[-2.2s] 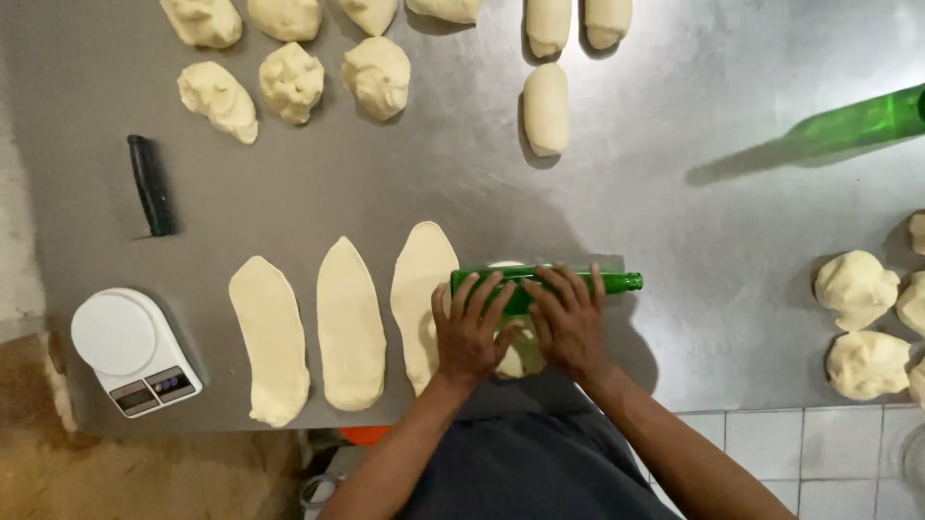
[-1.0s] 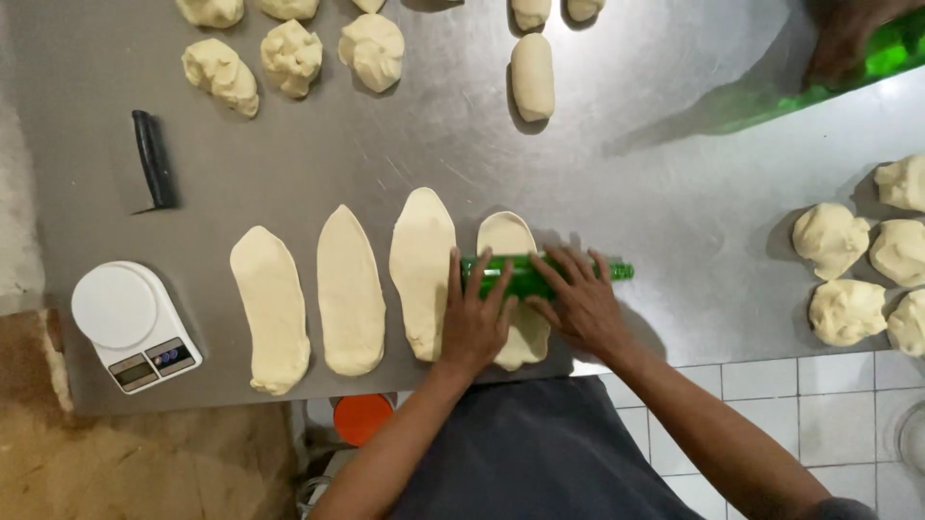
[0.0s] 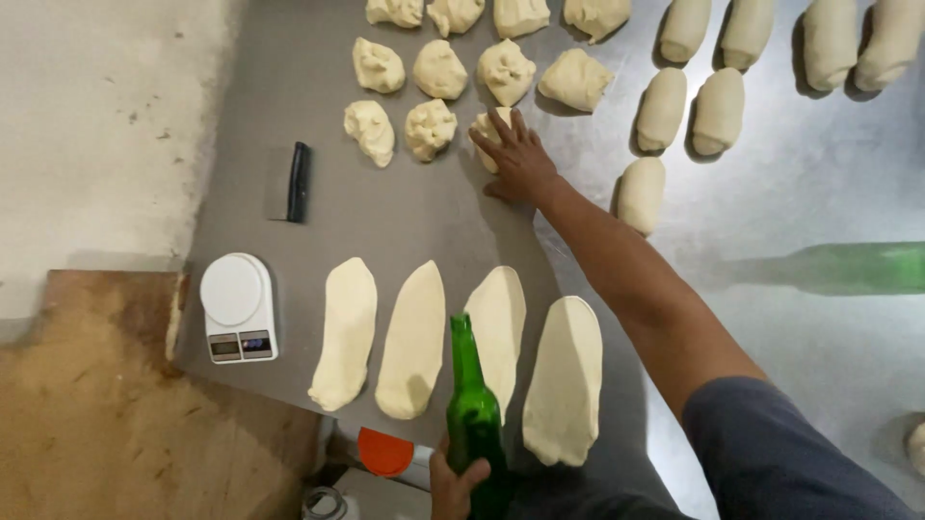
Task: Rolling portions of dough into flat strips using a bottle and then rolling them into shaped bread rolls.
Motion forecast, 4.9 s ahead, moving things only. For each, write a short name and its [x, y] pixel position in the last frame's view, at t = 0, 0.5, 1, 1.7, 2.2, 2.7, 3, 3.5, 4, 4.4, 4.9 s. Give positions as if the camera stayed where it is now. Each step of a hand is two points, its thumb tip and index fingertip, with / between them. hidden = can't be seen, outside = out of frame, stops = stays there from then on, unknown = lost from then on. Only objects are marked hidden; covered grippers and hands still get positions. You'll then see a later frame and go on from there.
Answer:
green glass bottle: [473, 419] [430, 461] [555, 493] [740, 390] [759, 329] [733, 505] outside [729, 300] [592, 290] [458, 174] [383, 188]
piece of pale dough: [493, 137] [587, 258] [687, 467] [686, 436] [700, 406] [690, 401] [684, 400] [690, 410] [640, 399] [640, 399] [667, 401]
left hand: [485, 457]/[476, 422] [444, 490]/[442, 465] outside/[544, 470] [702, 370]/[690, 349] [709, 321]/[693, 287] [678, 499]/[664, 450] outside/[661, 479] [686, 335]/[668, 271] [582, 316]/[582, 258] [488, 213]/[457, 180] [470, 257]/[409, 243]
right hand: [487, 191]/[469, 129] [617, 253]/[571, 233] [667, 482]/[706, 458] [719, 369]/[723, 360] [718, 321]/[716, 294] [687, 508]/[698, 465] outside/[688, 473] [692, 288]/[699, 272] [601, 287]/[611, 260] [607, 352]/[635, 329] [618, 498]/[627, 452]

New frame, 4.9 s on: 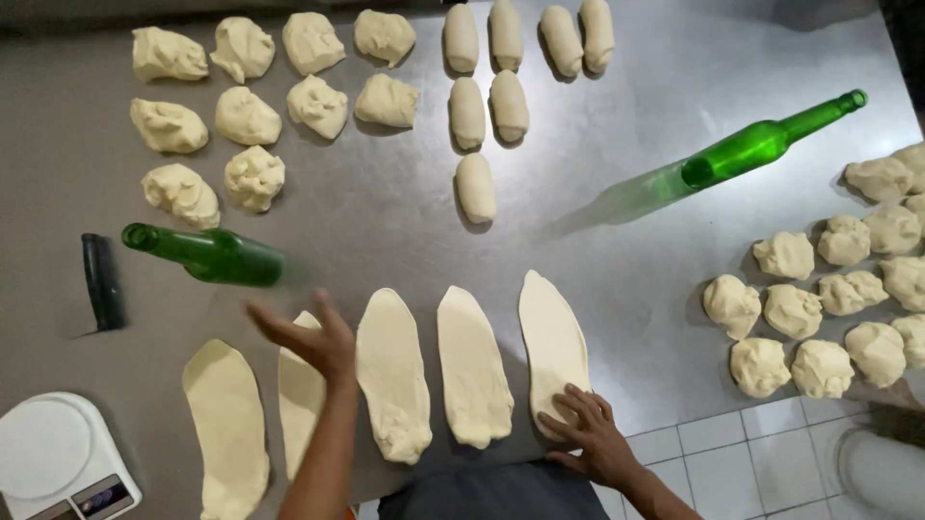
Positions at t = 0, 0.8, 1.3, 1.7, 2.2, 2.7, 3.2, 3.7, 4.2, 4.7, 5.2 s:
piece of pale dough: [473, 367] [473, 367] [473, 367] [473, 367] [473, 367] [473, 367] [468, 359] [466, 358] [458, 335] [457, 310] [436, 301]
piece of pale dough: [555, 354] [556, 325] [552, 306] [553, 291] [540, 269] [520, 271] [513, 168] [518, 181] stops
left hand: [339, 294]/[266, 303] [587, 381]/[551, 347] [567, 332]/[546, 307] [528, 276]/[530, 266] [512, 238]/[517, 234] [478, 304]/[477, 295] [489, 429]/[476, 408] [463, 434]/[466, 402] [481, 366]/[452, 332] [461, 318]/[450, 295] [388, 288]/[398, 277]
right hand: [549, 455]/[541, 412] [571, 371]/[571, 336] [581, 322]/[573, 303] [589, 264]/[571, 254] [576, 231]/[556, 221] [526, 284]/[505, 252] [504, 175]/[534, 140] [499, 429]/[483, 398] [482, 350]/[479, 323] [473, 312]/[469, 292] [441, 322]/[419, 285]

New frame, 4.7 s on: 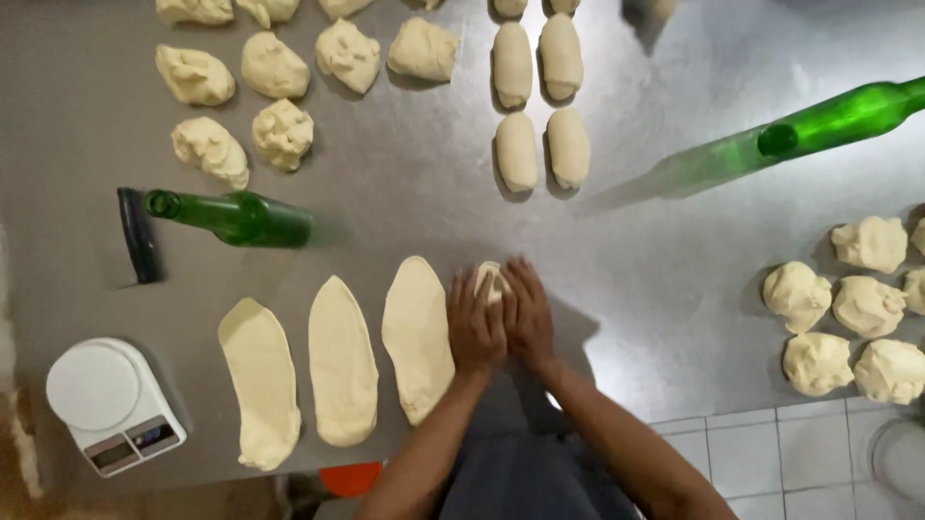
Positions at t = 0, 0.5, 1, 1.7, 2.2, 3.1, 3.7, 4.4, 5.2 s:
piece of pale dough: [491, 286] [469, 274] [618, 21] outside stops
piece of pale dough: [418, 338] [418, 338] [407, 348] [419, 338] [410, 318] [411, 296] [409, 265] [421, 257] [615, 64]
left hand: [495, 297]/[485, 270] [421, 261]/[431, 249] [436, 399]/[418, 385] [441, 422]/[426, 371] [417, 400]/[407, 375] [389, 303]/[380, 273] [363, 227]/[380, 215] [331, 315]/[345, 307] [366, 449]/[338, 406]
right hand: [508, 290]/[505, 268] [474, 298]/[453, 258] [619, 16]/outside [584, 211]/[607, 184] [429, 396]/[418, 369] [430, 288]/[430, 263] [418, 211]/[407, 200] [415, 242]/[410, 223] [548, 139]/[584, 105]

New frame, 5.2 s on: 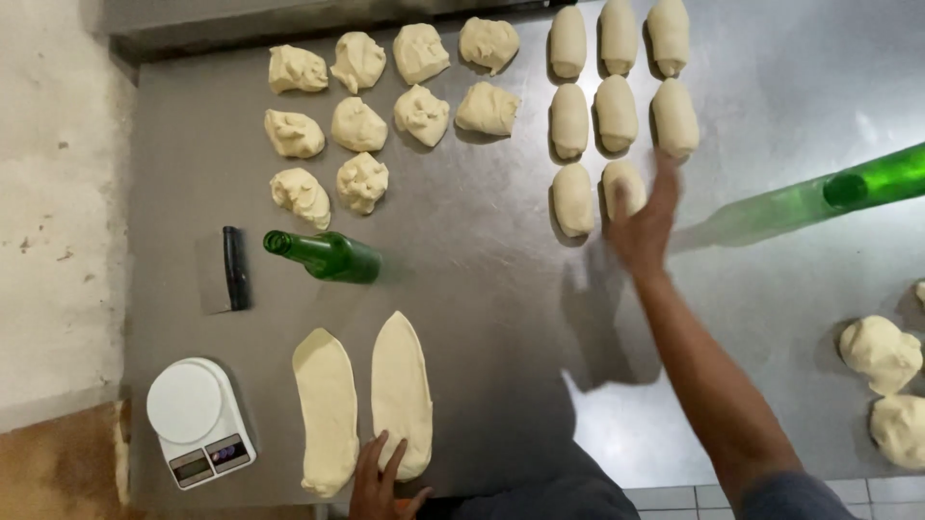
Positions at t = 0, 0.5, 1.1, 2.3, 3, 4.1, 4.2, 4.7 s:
green glass bottle: [327, 256] [327, 256] [327, 256] [327, 256] [338, 273] [182, 417] [186, 380] [183, 356]
piece of pale dough: [402, 394] [407, 380] [402, 370] [391, 319] [538, 297] [683, 205] stops
left hand: [426, 487]/[401, 441] [388, 459]/[386, 438] [386, 378]/[377, 344] [334, 296]/[353, 296] [382, 284]/[333, 260] [230, 408]/[169, 397] [229, 373]/[167, 365] [313, 496]/[294, 461]
right hand: [615, 195]/[651, 164] [421, 454]/[409, 436] [420, 370]/[424, 347] [398, 286]/[394, 277] [542, 288]/[541, 275] [317, 510]/[307, 468] [316, 503]/[308, 465] [332, 474]/[326, 450]

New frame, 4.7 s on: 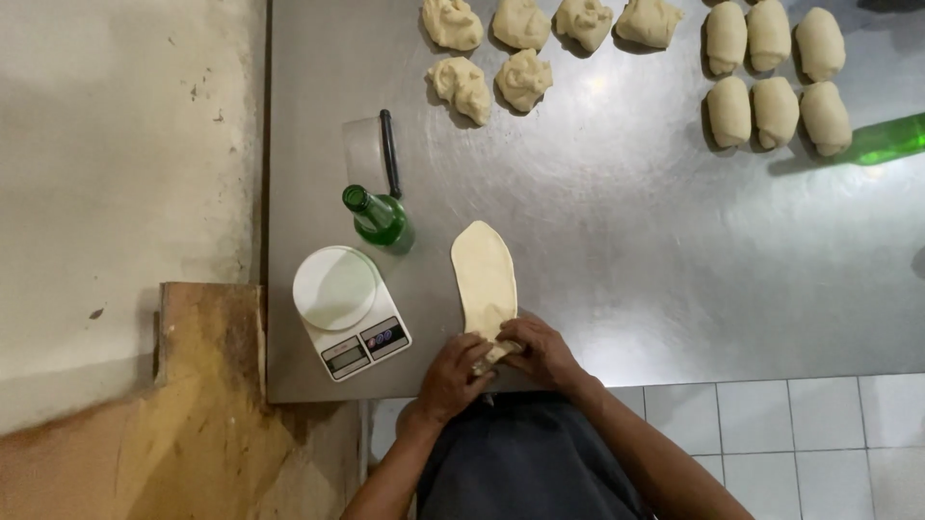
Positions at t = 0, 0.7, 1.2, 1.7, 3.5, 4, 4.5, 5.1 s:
green glass bottle: [379, 220] [379, 220] [379, 220] [379, 220] hidden [385, 214] [428, 298] [419, 352]
piece of pale dough: [486, 289] [484, 280] [482, 263] [483, 251] [785, 66] [816, 49] stops
piece of pale dough: [460, 88] [460, 88] [460, 88] [460, 88] [460, 88] [460, 88] [453, 75] [539, 202]
left hand: [494, 376]/[481, 338] [498, 318]/[479, 301] [493, 289]/[480, 292] [460, 220]/[455, 202] unknown
right hand: [504, 359]/[499, 335] [511, 311]/[512, 295] [504, 291]/[500, 287] [513, 209]/[509, 192] [795, 57]/[800, 42] [749, 15]/outside [460, 110]/[428, 88] [580, 194]/[527, 189]

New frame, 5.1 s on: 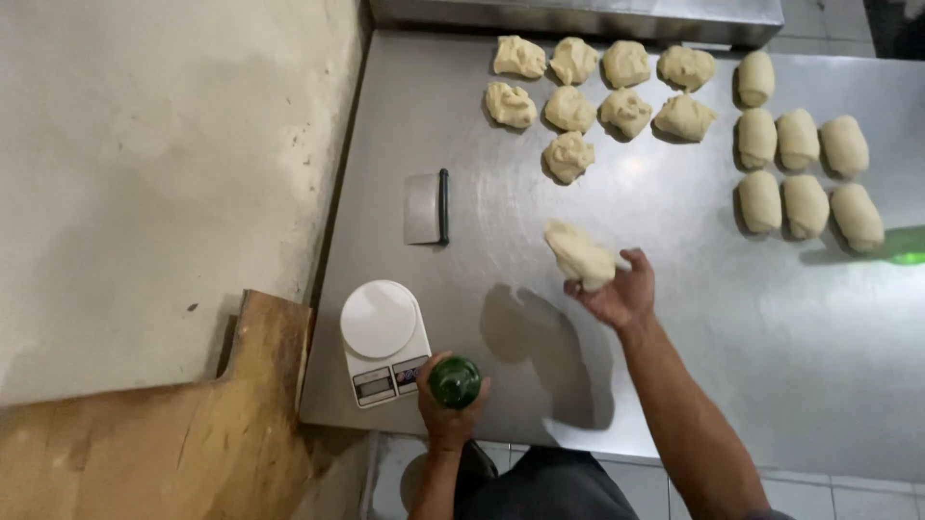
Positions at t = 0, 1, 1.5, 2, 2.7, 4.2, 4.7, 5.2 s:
green glass bottle: [454, 381] [450, 386] [557, 358] [551, 278] [548, 266] [561, 315] [563, 417] [556, 376]
piece of pale dough: [581, 256] [512, 357] [525, 387] [522, 339] [520, 331] [524, 339] stops
left hand: [485, 385]/[440, 359] [481, 392]/[441, 357] [528, 387]/[530, 328] [531, 283]/[520, 273] [523, 241]/[508, 247] [544, 281]/[517, 262] [531, 457]/[539, 393] [564, 433]/[524, 386]
right hand: [620, 252]/[571, 243] [490, 369]/[507, 333] [564, 379]/[586, 355] [542, 277]/[542, 277] [541, 252]/[541, 256] [554, 317]/[557, 305] [562, 441]/[548, 392] [551, 185]/[552, 143]

